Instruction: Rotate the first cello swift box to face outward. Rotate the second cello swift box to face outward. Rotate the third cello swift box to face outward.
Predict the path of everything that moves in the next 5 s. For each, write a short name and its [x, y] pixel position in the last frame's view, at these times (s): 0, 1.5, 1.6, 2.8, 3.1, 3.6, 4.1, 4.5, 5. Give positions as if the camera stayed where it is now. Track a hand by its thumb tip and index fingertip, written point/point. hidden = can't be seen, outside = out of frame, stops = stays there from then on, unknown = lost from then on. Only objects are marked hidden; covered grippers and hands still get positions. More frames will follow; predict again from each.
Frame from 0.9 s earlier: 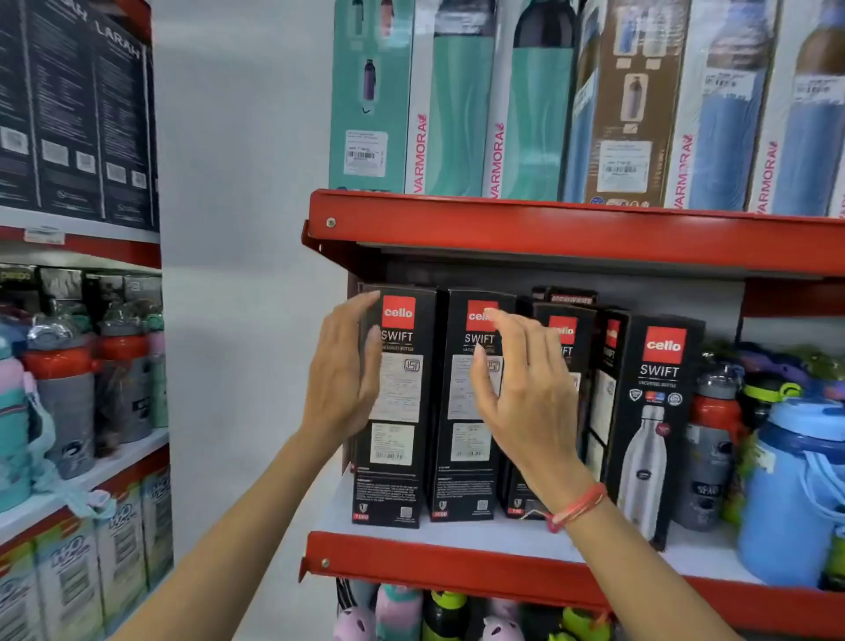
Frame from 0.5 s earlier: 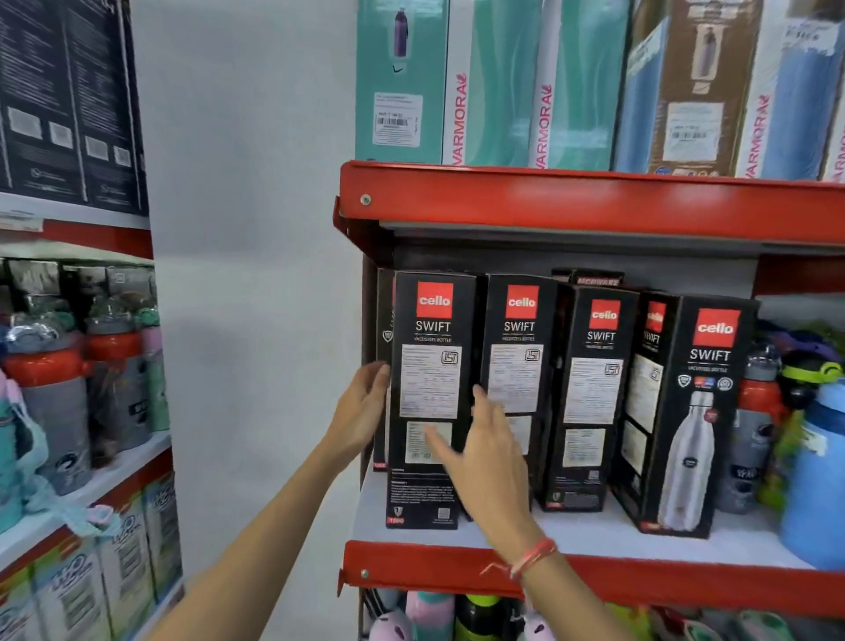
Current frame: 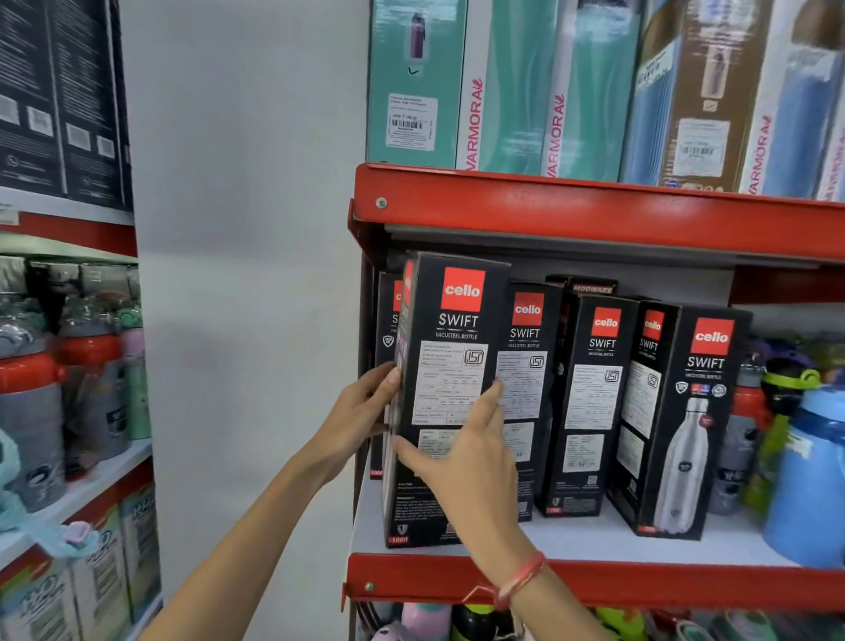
black Cello Swift bottle box: [444, 399] [420, 404] stops
black Cello Swift bottle box: [524, 394] [524, 394] [518, 398] [543, 400] [516, 406] stops
black Cello Swift bottle box: [590, 406] [590, 406] [590, 406] [590, 406] [590, 406] [598, 405] [655, 409] [649, 411] [608, 408]
left hand: [400, 370]/[410, 358] [405, 409]/[380, 363] [407, 407]/[389, 364] [541, 413]/[498, 362] [515, 414]/[479, 375] [509, 422]/[480, 375] [632, 435]/[570, 387] [651, 444]/[624, 374] [614, 426]/[565, 366]
right hand: [390, 435]/[499, 369] [486, 398]/[490, 379] [486, 403]/[537, 374] [547, 420]/[549, 360] [524, 417]/[542, 352] [556, 410]/[632, 376] [639, 418]/[703, 356] [682, 428]/[684, 346] [619, 402]/[637, 345]

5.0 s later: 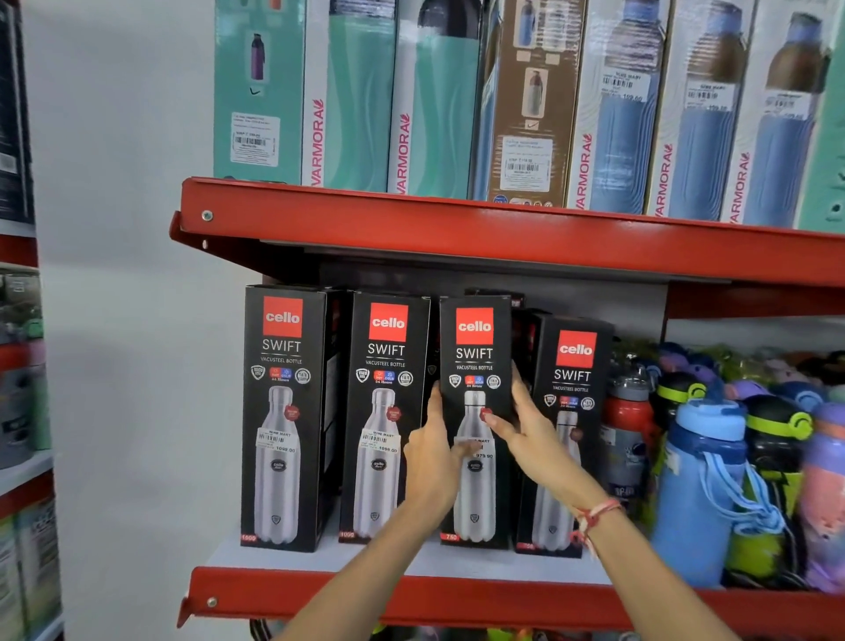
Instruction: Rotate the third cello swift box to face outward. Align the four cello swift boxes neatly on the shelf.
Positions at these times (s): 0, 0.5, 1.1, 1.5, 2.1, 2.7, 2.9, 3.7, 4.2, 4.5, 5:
black Cello Swift bottle box: [283, 416] [283, 416] [276, 416] [265, 426] stops
black Cello Swift bottle box: [475, 420] [471, 425] [470, 423] [470, 423] [470, 423] [470, 423] [470, 423] [480, 432] [480, 444] stops
left hand: [478, 439]/[436, 377] [459, 456]/[427, 391] [248, 459]/[239, 414] [200, 502]/[208, 449] [365, 483]/[337, 454] [332, 536]/[330, 483] [333, 539]/[331, 486] [467, 513]/[441, 476] [460, 554]/[435, 502] [555, 556]/[528, 496] [575, 526]/[535, 479]
right hand: [482, 414]/[508, 357] [484, 420]/[508, 373] [273, 476]/[320, 433] [268, 511]/[311, 455] [405, 480]/[425, 453] [393, 529]/[419, 481] [394, 537]/[415, 484] [495, 509]/[508, 468] [509, 548]/[508, 497] [589, 517]/[573, 493] [589, 523]/[612, 473]

